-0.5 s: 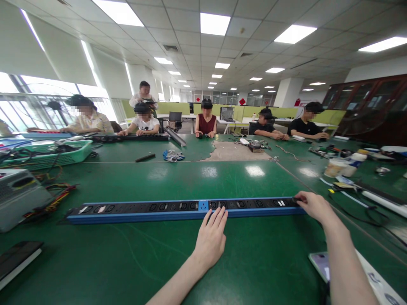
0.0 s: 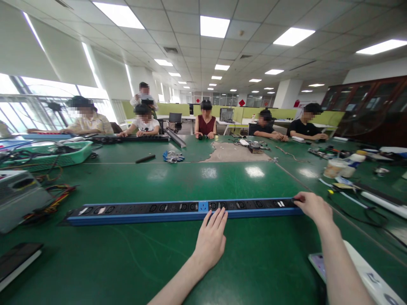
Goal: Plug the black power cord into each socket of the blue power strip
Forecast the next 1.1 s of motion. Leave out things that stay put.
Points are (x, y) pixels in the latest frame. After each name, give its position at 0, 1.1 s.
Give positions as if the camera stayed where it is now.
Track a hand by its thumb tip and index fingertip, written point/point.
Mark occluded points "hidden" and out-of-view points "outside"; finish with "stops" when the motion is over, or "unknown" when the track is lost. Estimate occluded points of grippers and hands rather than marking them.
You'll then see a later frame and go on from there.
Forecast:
right hand: (295, 200)/(296, 198) (305, 201)/(306, 199)

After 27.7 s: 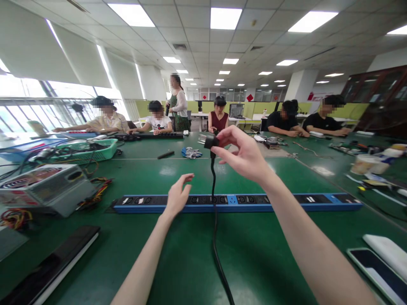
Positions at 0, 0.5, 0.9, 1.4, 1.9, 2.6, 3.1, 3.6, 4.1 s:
black power cord: (216, 222) (237, 234) (214, 243) (204, 247) (204, 246) (203, 245) (208, 239) (244, 253) (238, 249)
left hand: (190, 187)/(195, 177) (238, 259)/(234, 260) (192, 190)/(194, 192) (194, 196)/(197, 196) (194, 196)/(197, 196) (194, 195)/(197, 196) (194, 195)/(197, 196) (195, 195)/(198, 195) (227, 209)/(232, 196)
right hand: (217, 150)/(217, 141) (231, 174)/(234, 172) (208, 193)/(210, 192) (203, 197)/(203, 191) (203, 198)/(202, 192) (204, 193)/(207, 195) (210, 184)/(212, 183) (238, 195)/(240, 196) (234, 196)/(235, 195)

